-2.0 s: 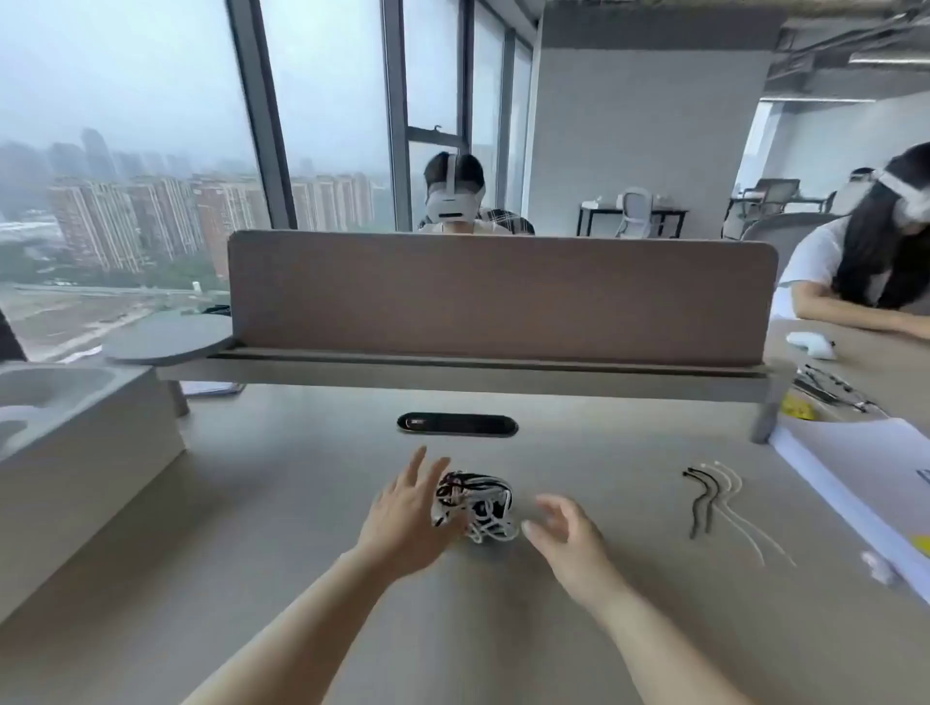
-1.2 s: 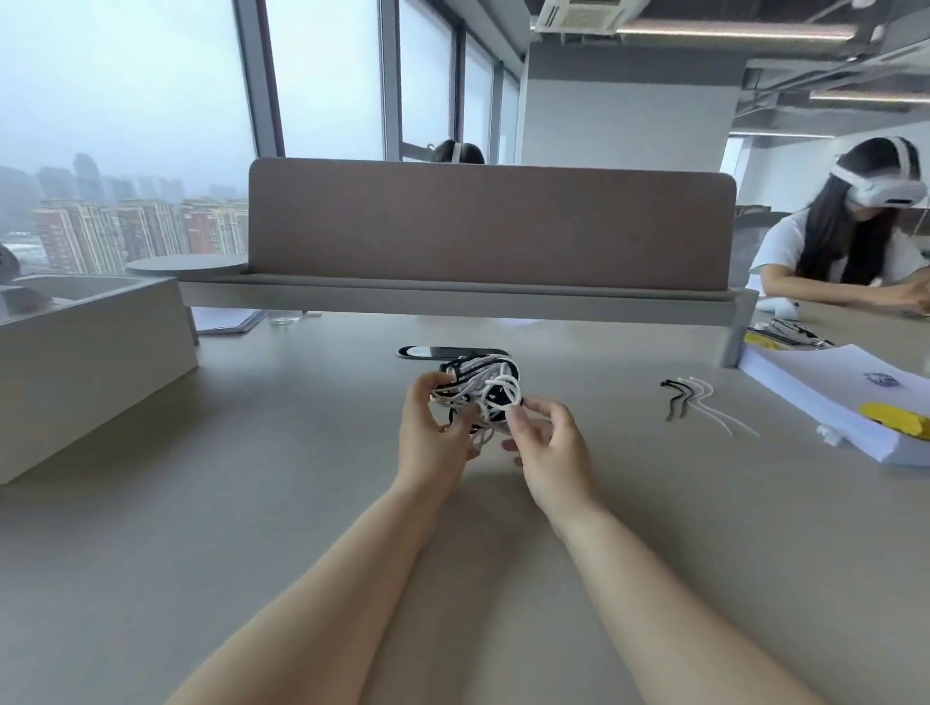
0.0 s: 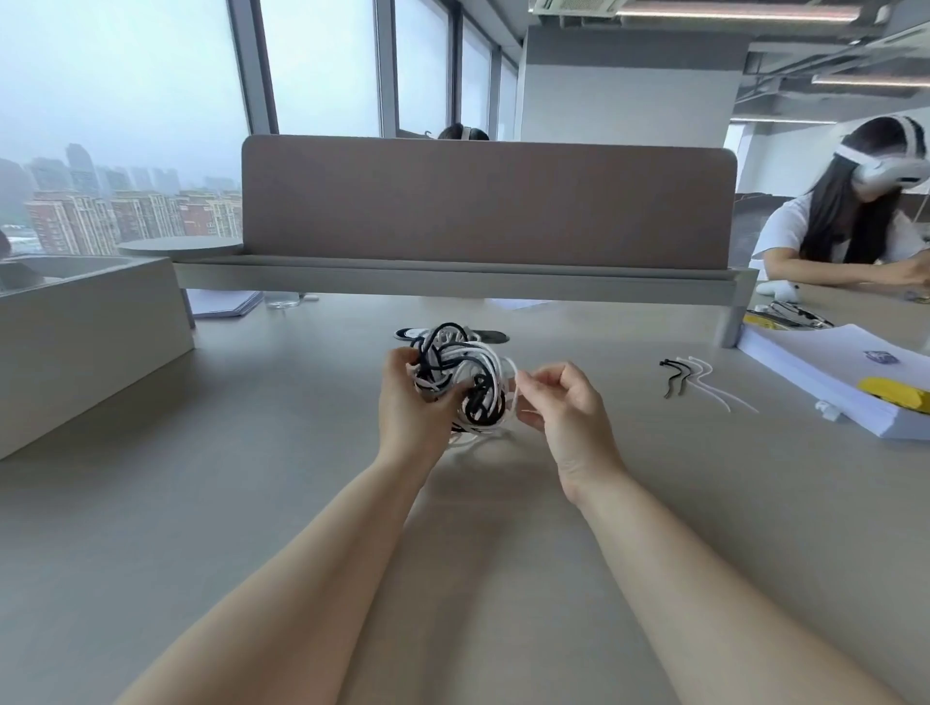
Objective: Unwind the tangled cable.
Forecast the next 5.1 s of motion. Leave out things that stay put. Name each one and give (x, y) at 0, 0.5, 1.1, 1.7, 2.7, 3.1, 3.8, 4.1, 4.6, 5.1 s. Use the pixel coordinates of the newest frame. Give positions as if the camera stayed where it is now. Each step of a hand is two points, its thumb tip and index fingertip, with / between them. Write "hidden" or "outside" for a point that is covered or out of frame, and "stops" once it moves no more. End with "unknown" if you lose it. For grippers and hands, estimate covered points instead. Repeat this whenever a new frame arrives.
tangled black and white cables: (461, 379) (463, 379) (491, 390) (498, 391) (483, 369) (483, 390) (464, 403) (468, 380) (478, 380) (495, 389)
left hand: (472, 374)/(429, 354) (439, 356)/(413, 359) (473, 373)/(472, 358) (483, 379)/(464, 370) (439, 380)/(436, 378) (476, 384)/(462, 371) (434, 364)/(431, 391) (428, 356)/(447, 383) (479, 381)/(451, 362) (484, 394)/(477, 363)
right hand: (516, 371)/(527, 382) (567, 371)/(567, 377) (519, 386)/(519, 367) (532, 391)/(530, 391) (516, 388)/(501, 365) (502, 386)/(500, 411) (500, 404)/(506, 406) (515, 392)/(518, 379) (500, 386)/(502, 391) (518, 365)/(521, 371)

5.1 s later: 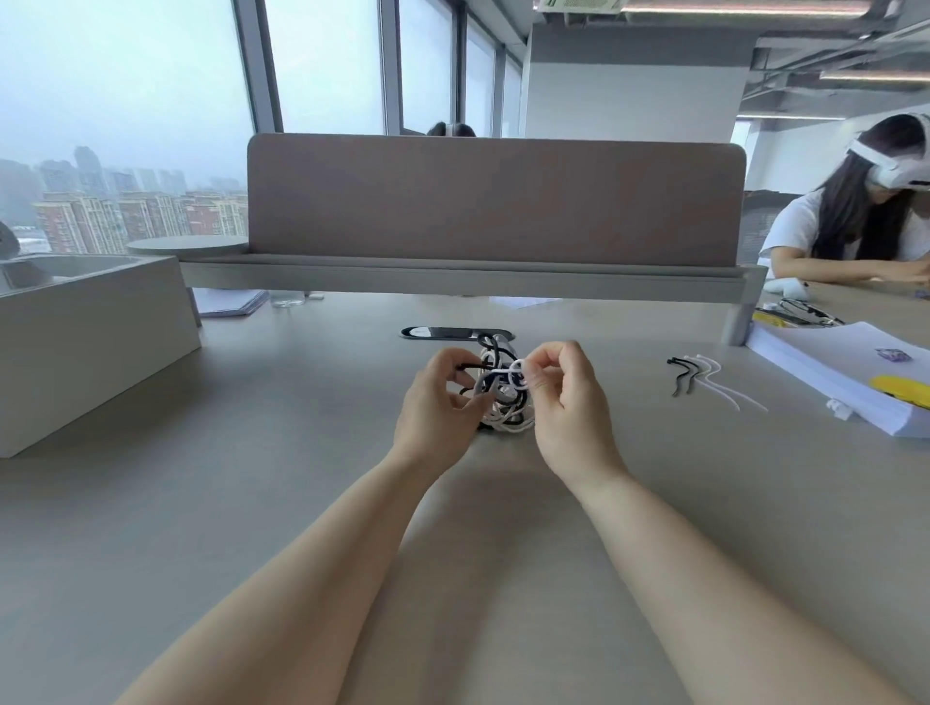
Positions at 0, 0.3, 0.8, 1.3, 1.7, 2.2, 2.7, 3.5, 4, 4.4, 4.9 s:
left hand: (491, 392)/(484, 361) (478, 386)/(469, 364) (482, 377)/(475, 376) (498, 383)/(491, 372) (489, 392)/(509, 381) (511, 414)/(514, 399) (522, 406)/(534, 373) (511, 393)/(513, 351) (515, 390)/(503, 379) (488, 391)/(486, 380) (481, 384)/(494, 351)
right hand: (525, 362)/(528, 368) (564, 354)/(561, 359) (499, 411)/(498, 396) (554, 350)/(529, 381) (525, 368)/(516, 398) (518, 392)/(523, 399) (514, 371)/(514, 377) (563, 336)/(572, 382) (529, 379)/(535, 391) (551, 357)/(564, 364) (518, 375)/(521, 373)

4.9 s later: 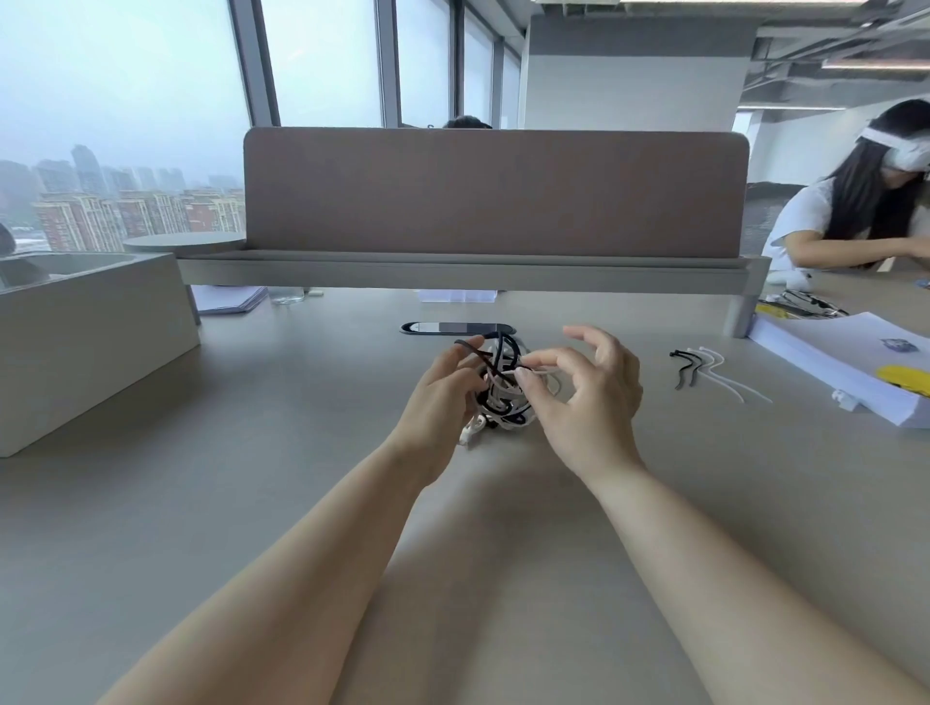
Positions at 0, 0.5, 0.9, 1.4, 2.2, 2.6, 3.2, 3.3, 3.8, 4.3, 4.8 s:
tangled black and white cables: (501, 384) (510, 389) (520, 390) (521, 392) (504, 396) (510, 390) (515, 409) (508, 407) (507, 406) (489, 388) (471, 379)
left hand: (482, 378)/(495, 345) (496, 403)/(508, 348) (501, 388)/(504, 367) (485, 404)/(507, 376) (471, 394)/(468, 395) (467, 381)/(475, 378) (508, 417)/(494, 408) (502, 404)/(481, 391) (505, 399)/(485, 420) (446, 379)/(445, 392) (433, 360)/(443, 379)
right hand: (520, 368)/(522, 366) (518, 387)/(525, 392) (563, 356)/(568, 362) (580, 345)/(583, 348) (528, 374)/(534, 374) (577, 346)/(580, 347) (528, 379)/(540, 383) (522, 382)/(545, 387) (528, 386)/(525, 397) (624, 332)/(610, 344) (563, 362)/(554, 386)

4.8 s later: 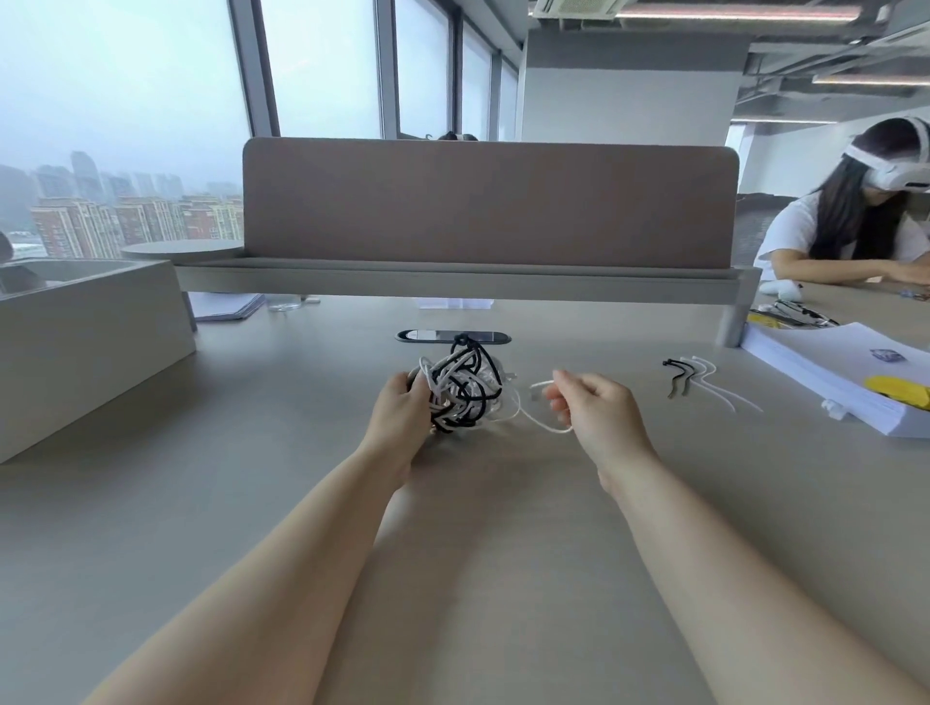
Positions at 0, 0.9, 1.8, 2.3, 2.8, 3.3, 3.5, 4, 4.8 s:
tangled black and white cables: (465, 387) (466, 405) (487, 423) (491, 423) (498, 431) (486, 427) stops
left hand: (428, 367)/(438, 387) (396, 366)/(400, 333) (478, 369)/(481, 377) (477, 374)/(472, 382) (497, 377)/(501, 387) (464, 381)/(472, 381) (447, 367)/(456, 376) (435, 367)/(454, 363) (489, 412)/(493, 385)
right hand: (556, 371)/(547, 394) (514, 380)/(517, 397) (528, 382)/(526, 381) (501, 378)/(489, 369) (509, 392)/(519, 396) (490, 407)/(495, 416) (529, 346)/(539, 388) (500, 367)/(491, 403) (520, 416)/(542, 411)

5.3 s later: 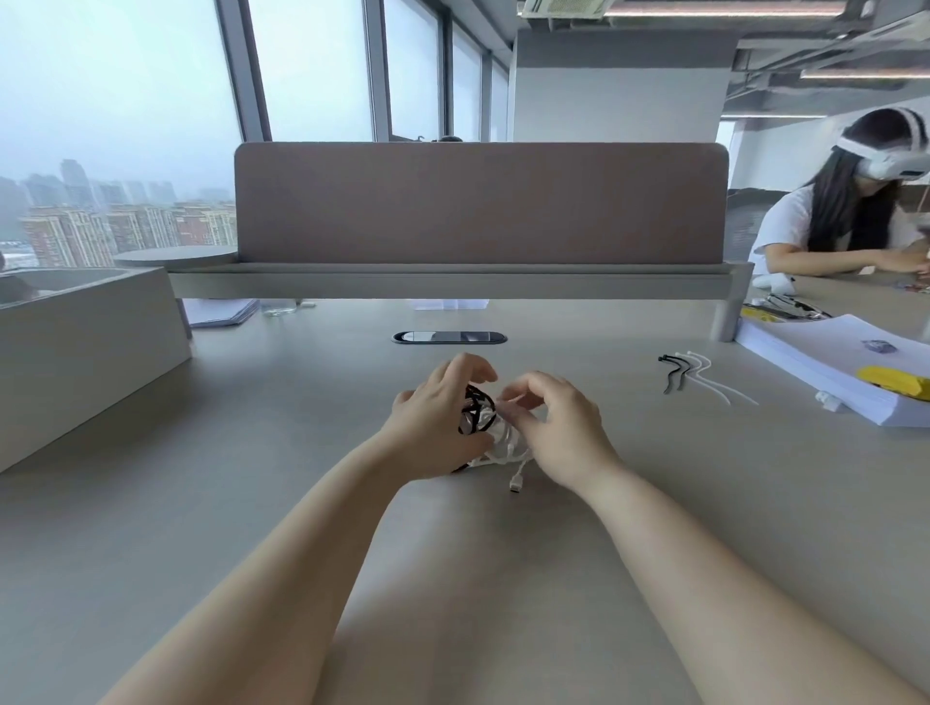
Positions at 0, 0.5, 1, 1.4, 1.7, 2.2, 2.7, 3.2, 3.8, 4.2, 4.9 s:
tangled black and white cables: (482, 424) (481, 419) (469, 408) (475, 403) (474, 400) (480, 397) (483, 406) (480, 410) (480, 397) stops
left hand: (491, 433)/(495, 379) (501, 445)/(486, 375) (450, 396)/(460, 354) (469, 383)/(455, 367) (456, 371)/(458, 360) (497, 393)/(494, 365) (477, 407)/(460, 369) (473, 402)/(476, 388) (451, 363)/(455, 358) (449, 350)/(450, 351) (449, 336)/(446, 354)
right hand: (497, 400)/(499, 399) (597, 350)/(592, 359) (506, 396)/(504, 400) (566, 363)/(554, 375) (581, 363)/(565, 374) (519, 363)/(508, 372) (565, 351)/(562, 369) (501, 420)/(512, 406) (496, 398)/(512, 400) (509, 380)/(511, 387) (507, 389)/(511, 390)

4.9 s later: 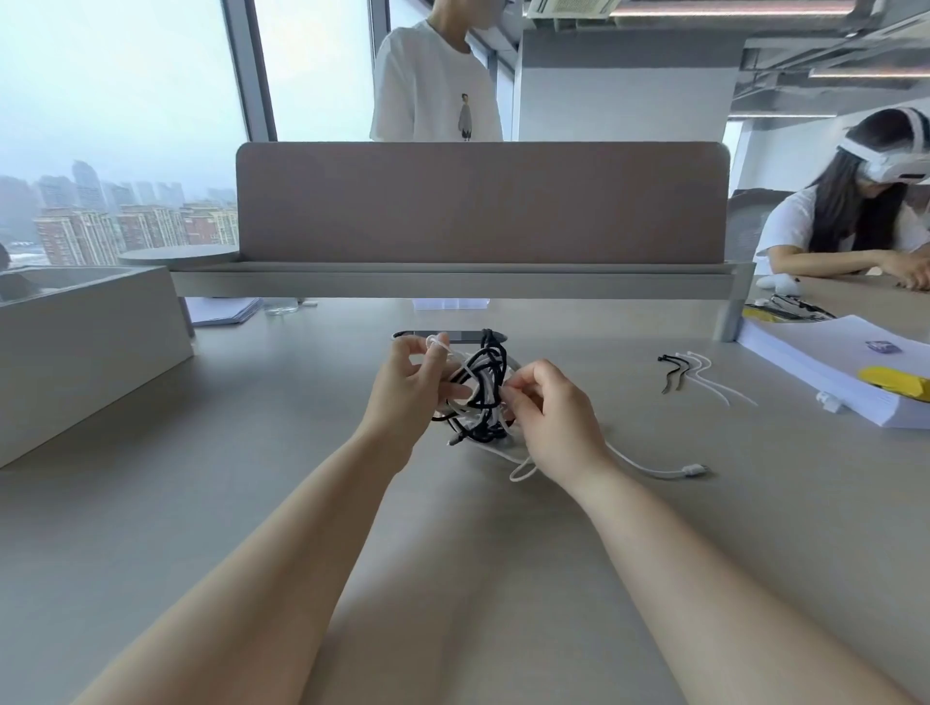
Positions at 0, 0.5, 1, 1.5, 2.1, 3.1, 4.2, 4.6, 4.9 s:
tangled black and white cables: (477, 392) (473, 396) (474, 406) (474, 406) (472, 399) (483, 417) (482, 415) (501, 422) (497, 423)
left hand: (444, 334)/(441, 352) (438, 329)/(445, 359) (450, 356)/(449, 372) (455, 352)/(452, 363) (437, 323)/(417, 350) (489, 389)/(453, 336) (427, 375)/(436, 370) (482, 418)/(514, 388) (505, 402)/(480, 413)
right hand: (502, 387)/(506, 388) (505, 389)/(501, 387) (507, 381)/(500, 378) (494, 399)/(510, 386) (497, 381)/(506, 377) (518, 386)/(500, 382) (549, 367)/(556, 374) (564, 348)/(562, 356) (555, 339)/(570, 351)

